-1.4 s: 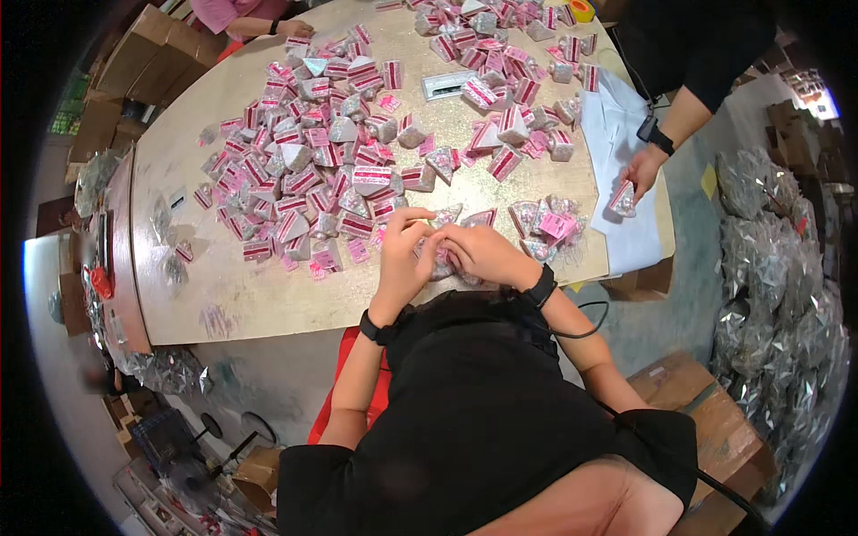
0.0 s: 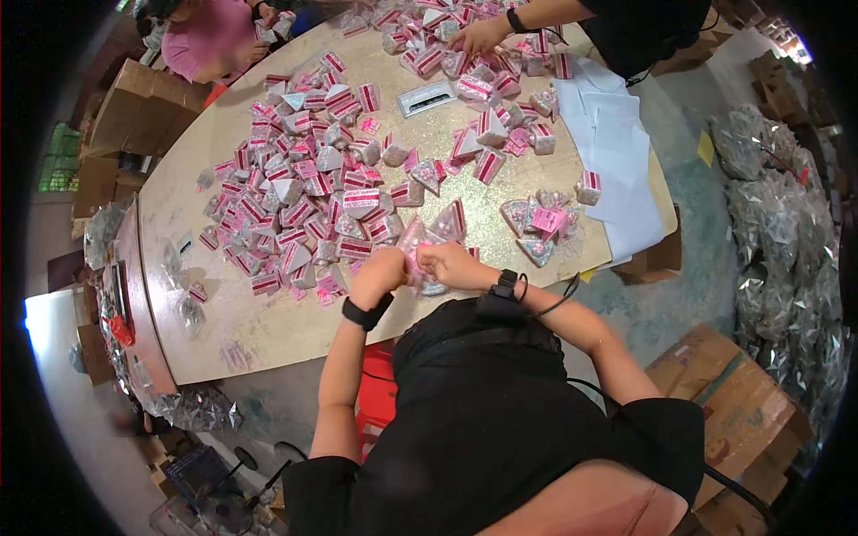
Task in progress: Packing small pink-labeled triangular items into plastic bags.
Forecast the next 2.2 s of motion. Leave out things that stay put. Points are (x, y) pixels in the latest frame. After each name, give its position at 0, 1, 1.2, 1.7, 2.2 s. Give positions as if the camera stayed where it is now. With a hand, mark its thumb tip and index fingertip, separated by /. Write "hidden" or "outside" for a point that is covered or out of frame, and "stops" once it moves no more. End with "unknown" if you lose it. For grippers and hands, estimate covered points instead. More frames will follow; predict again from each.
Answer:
clear plastic bag of pink-labeled triangular items: (430, 249) (436, 251) (427, 247) (452, 256) (464, 88)
left hand: (412, 278)/(403, 275) (407, 244)/(407, 245) (404, 246)/(403, 247) (395, 318)/(391, 323) (433, 317)/(427, 314)
right hand: (430, 262)/(428, 267) (411, 235)/(401, 232) (418, 264)/(405, 254) (433, 259)/(430, 264) (527, 112)/(533, 102)

